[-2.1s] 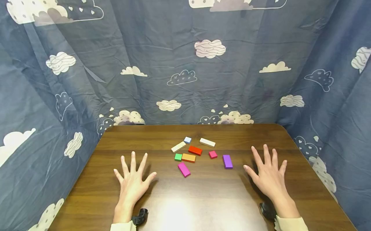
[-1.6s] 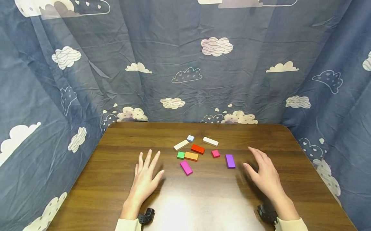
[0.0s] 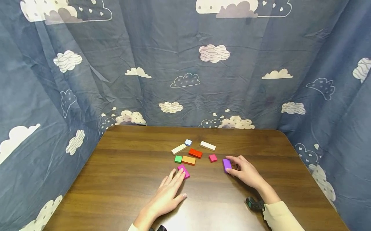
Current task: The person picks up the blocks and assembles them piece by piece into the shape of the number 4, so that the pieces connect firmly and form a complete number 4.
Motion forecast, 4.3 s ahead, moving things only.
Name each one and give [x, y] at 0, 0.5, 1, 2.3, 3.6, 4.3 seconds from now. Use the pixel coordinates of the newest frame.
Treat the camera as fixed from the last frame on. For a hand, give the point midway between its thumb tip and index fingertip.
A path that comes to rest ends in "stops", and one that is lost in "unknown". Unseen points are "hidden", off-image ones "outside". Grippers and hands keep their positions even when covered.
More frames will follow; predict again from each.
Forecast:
purple rectangular block: [227, 166] [228, 166] [229, 165] [217, 167] [204, 181] [203, 183]
right hand: [231, 163] [231, 164] [232, 165] [222, 164] [208, 177] [208, 179]

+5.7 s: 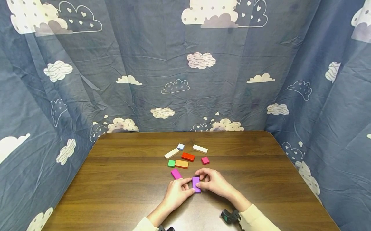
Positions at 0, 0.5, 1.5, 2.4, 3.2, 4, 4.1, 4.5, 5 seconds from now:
magenta rectangular block: [176, 175] [176, 175] [177, 175] [177, 175] [177, 175] [180, 173] [180, 172] [187, 165] [194, 164]
left hand: [198, 183] [185, 173] [177, 171] [178, 171] [180, 170] [182, 168] [182, 167] [185, 170] [197, 186]
right hand: [201, 179] [198, 173] [186, 177] [185, 174] [182, 173] [185, 172] [186, 171] [192, 165] [199, 163]

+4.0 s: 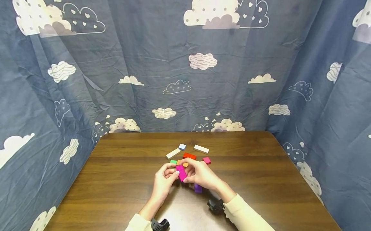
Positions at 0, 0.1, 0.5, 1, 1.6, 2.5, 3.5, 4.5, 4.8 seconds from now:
magenta rectangular block: [181, 173] [182, 171] [189, 165] [195, 164] [196, 167] [197, 171] stops
left hand: [183, 168] [184, 167] [187, 170] [199, 186] [200, 188] [200, 188] unknown
right hand: [187, 172] [187, 171] [194, 165] [200, 163] [201, 167] [201, 169] [202, 169] [202, 168] [203, 165]

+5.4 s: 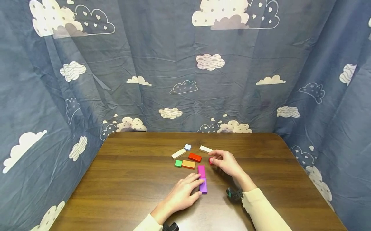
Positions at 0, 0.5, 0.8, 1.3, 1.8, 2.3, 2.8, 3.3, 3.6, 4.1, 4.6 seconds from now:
small pink square block: [212, 160] [212, 160] [212, 160] [212, 161] [213, 161] [214, 162] [213, 163] [211, 162] [210, 162] [206, 161] [201, 162]
right hand: [215, 157] [216, 158] [216, 159] [216, 159] [217, 160] [218, 162] [217, 161] [215, 161] [214, 160] [210, 159] [205, 160]

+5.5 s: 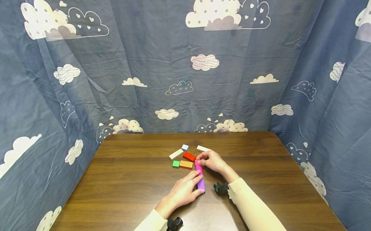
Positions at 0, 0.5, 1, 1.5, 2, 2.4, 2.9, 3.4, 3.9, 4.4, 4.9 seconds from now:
red rectangular block: [190, 157] [190, 157] [190, 157] [190, 157] [190, 157] [190, 157] [189, 156] [189, 156] [189, 156] [189, 152] [196, 150]
right hand: [203, 160] [203, 160] [203, 160] [203, 159] [204, 155] [201, 153] [196, 154] [194, 156] [194, 156] [195, 152] [202, 150]

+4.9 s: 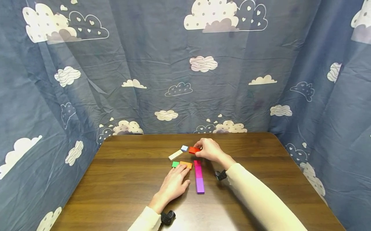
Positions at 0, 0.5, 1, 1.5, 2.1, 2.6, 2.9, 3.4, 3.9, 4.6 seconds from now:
red rectangular block: [195, 151] [204, 155] [209, 160] [208, 162] stops
left hand: [195, 173] [198, 173] [207, 181] unknown
right hand: [201, 151] [209, 154] [213, 160] [213, 162] stops

